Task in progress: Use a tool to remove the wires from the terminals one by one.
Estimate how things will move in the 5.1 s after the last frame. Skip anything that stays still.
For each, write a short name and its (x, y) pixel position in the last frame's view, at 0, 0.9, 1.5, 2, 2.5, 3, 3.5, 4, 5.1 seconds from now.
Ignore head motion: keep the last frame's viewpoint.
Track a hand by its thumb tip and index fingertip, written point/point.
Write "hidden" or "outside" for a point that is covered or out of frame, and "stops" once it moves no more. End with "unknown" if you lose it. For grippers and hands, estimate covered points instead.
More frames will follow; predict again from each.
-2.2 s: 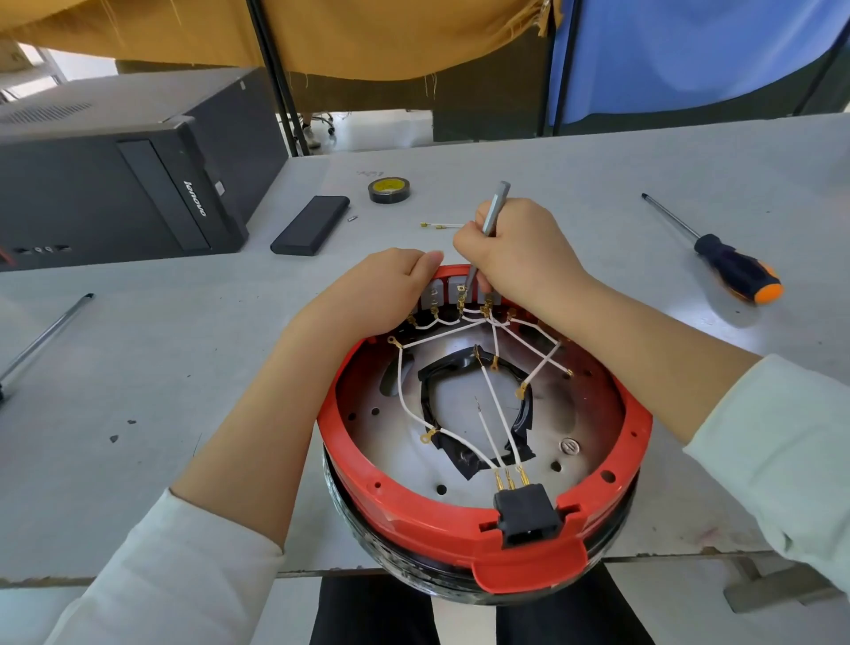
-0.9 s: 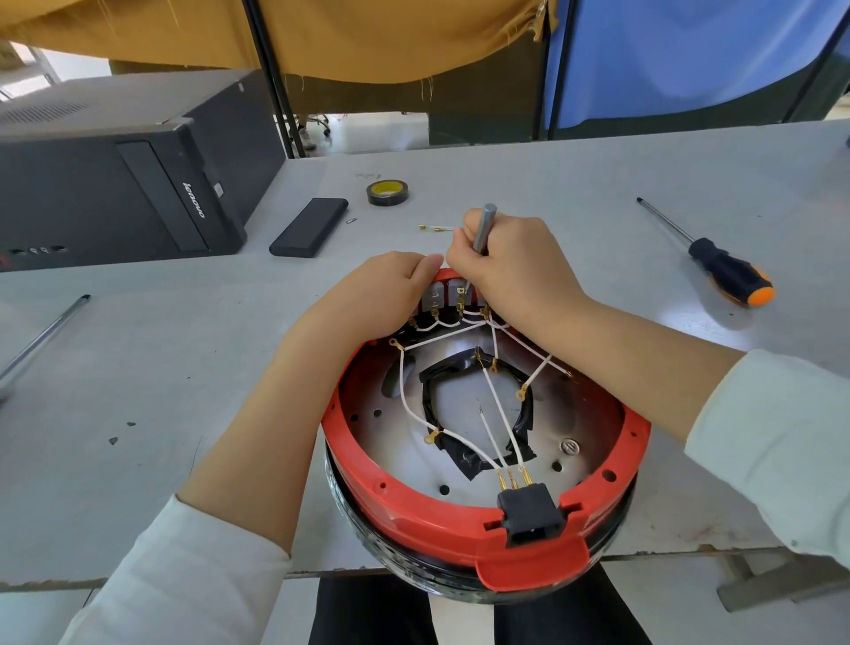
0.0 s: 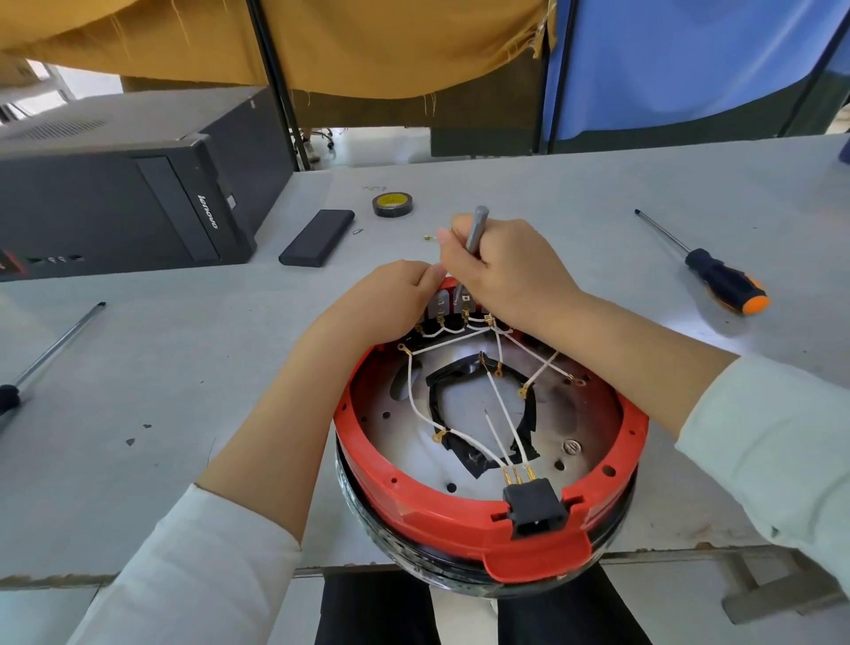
gray metal pick tool: (471, 247) (451, 253) (437, 253) (425, 270) (440, 249) (492, 219) (497, 253) (492, 248) (483, 250)
left hand: (443, 259)/(424, 302) (435, 261)/(424, 301) (432, 270)/(424, 302) (406, 290)/(409, 313) (433, 262)/(421, 298) (442, 257)/(418, 297) stops
right hand: (439, 232)/(471, 268) (420, 235)/(444, 275) (409, 244)/(442, 277) (406, 264)/(437, 268) (410, 229)/(442, 265) (457, 203)/(473, 234) (466, 248)/(494, 260) stops

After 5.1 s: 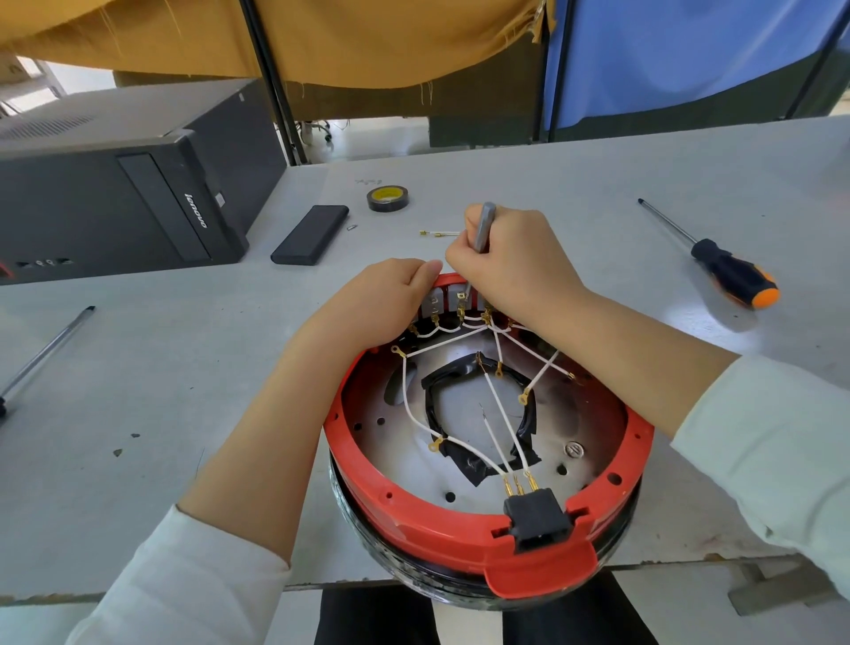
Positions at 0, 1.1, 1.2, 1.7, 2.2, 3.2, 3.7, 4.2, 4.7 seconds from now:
gray metal pick tool: (478, 247) (498, 230) (511, 226) (525, 260) (516, 257) (532, 234) (505, 329) (511, 338) (533, 314)
short white wire with brass terminals: (498, 342) (498, 342) (498, 342) (498, 342) (498, 342) (498, 342) (482, 358) (482, 343) (499, 332)
right hand: (461, 241)/(489, 254) (467, 216)/(495, 244) (473, 206)/(507, 244) (490, 251)/(529, 269) (487, 251)/(519, 264) (474, 214)/(470, 233) (446, 370)/(492, 338) (486, 352)/(492, 347) (511, 326)/(526, 330)

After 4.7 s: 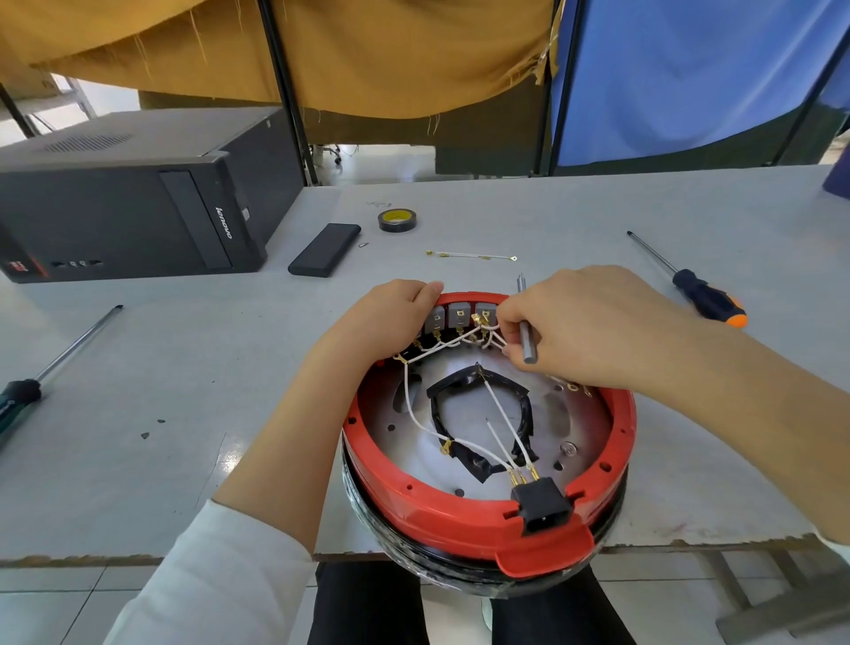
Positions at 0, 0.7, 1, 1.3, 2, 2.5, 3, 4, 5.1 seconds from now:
gray metal pick tool: (525, 323) (548, 303) (548, 333) (545, 286) (510, 247) (495, 238) (507, 227) (476, 271) (453, 273)
round red and steel cooker base: (489, 435) (489, 435) (490, 435) (493, 439) (501, 423) (502, 410) (497, 434) (491, 422) (491, 429)
short white wire with brass terminals: (495, 336) (506, 316) (500, 363) (487, 329) (478, 256) (462, 258) (455, 256) (455, 256) hidden
left hand: (437, 278)/(419, 318) (494, 337)/(464, 343) (479, 334)/(463, 341) (476, 337)/(456, 342) (447, 291)/(450, 293) (447, 289)/(458, 294) (449, 290)/(450, 290) (438, 269)/(431, 303) (430, 267)/(440, 300)
right hand: (506, 333)/(519, 337) (518, 317)/(513, 316) (509, 349)/(501, 346) (498, 306)/(494, 313) (495, 252)/(490, 258) (486, 263)/(482, 255) (471, 235)/(486, 234) (440, 268)/(475, 278) (426, 265)/(454, 278)

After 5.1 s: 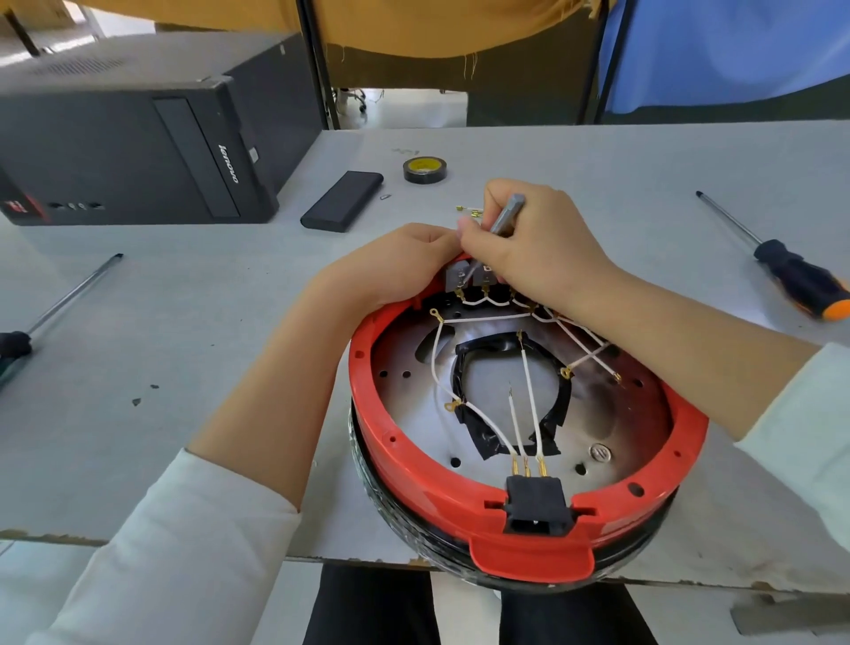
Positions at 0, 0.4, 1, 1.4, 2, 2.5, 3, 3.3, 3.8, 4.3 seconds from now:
gray metal pick tool: (493, 233) (490, 228) (493, 232) (498, 233) (483, 248) (480, 238) (479, 241) (462, 252) (458, 246) (455, 231)
left hand: (464, 224)/(472, 265) (463, 231)/(430, 264) (462, 231)/(428, 267) (462, 232)/(428, 269) (439, 240)/(427, 268) (452, 226)/(422, 260) (447, 232)/(428, 273) (418, 252)/(423, 269) (423, 253)/(430, 275) (431, 241)/(437, 269)
right hand: (460, 222)/(495, 239) (464, 225)/(500, 231) (464, 225)/(504, 236) (463, 214)/(507, 237) (439, 226)/(491, 245) (444, 218)/(491, 244) (440, 215)/(490, 243) (420, 239)/(456, 252) (421, 220)/(468, 249) (420, 206)/(444, 242)

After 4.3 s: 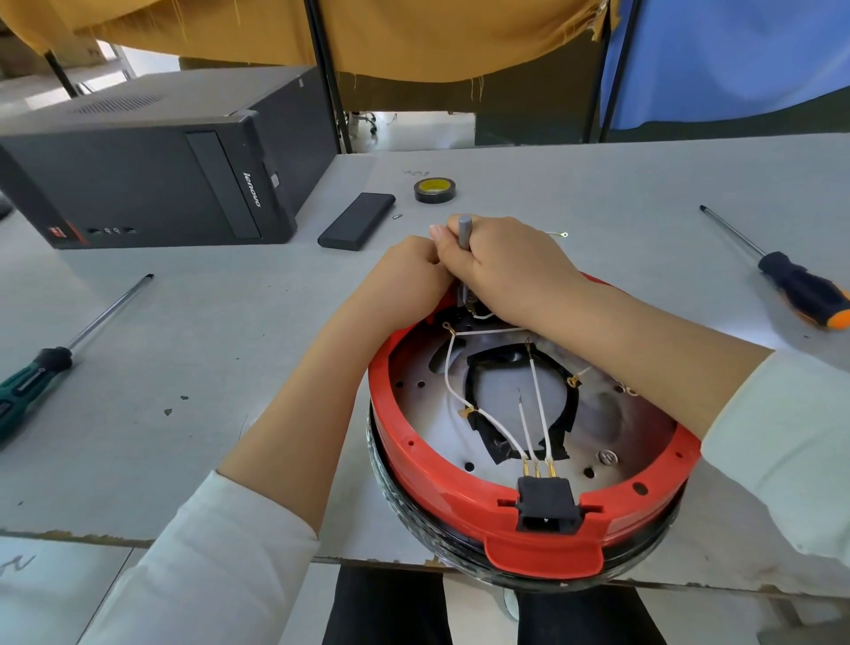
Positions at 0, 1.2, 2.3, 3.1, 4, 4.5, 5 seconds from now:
gray metal pick tool: (464, 250) (460, 250) (454, 257) (506, 255) (496, 244) (491, 246) (490, 268)
left hand: (442, 259)/(447, 285) (452, 277)/(480, 285) (447, 280)/(476, 292) (454, 272)/(487, 263) (454, 275)/(487, 266) (453, 276)/(487, 268) (454, 276)/(484, 277)
right hand: (431, 227)/(453, 260) (422, 225)/(455, 265) (419, 225)/(454, 265) (473, 249)/(516, 260) (472, 226)/(505, 256) (465, 227)/(496, 256) (458, 255)/(496, 270)

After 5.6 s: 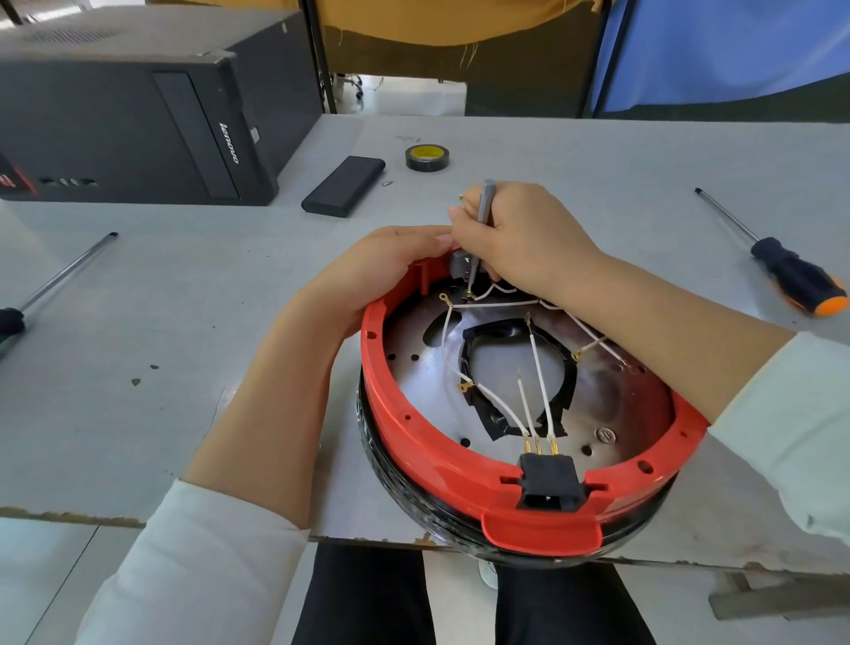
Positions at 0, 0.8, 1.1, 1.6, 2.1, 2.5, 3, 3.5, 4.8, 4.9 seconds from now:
gray metal pick tool: (481, 229) (529, 212) (530, 223) (518, 218) (509, 234) (502, 225) (506, 229) (475, 213) (532, 224) (532, 225)
right hand: (451, 208)/(492, 236) (489, 195)/(530, 226) (488, 198)/(535, 228) (484, 195)/(527, 225) (473, 213)/(514, 233) (467, 204)/(510, 233) (471, 205)/(507, 232) (449, 192)/(481, 224) (501, 203)/(546, 229) (500, 206)/(543, 232)

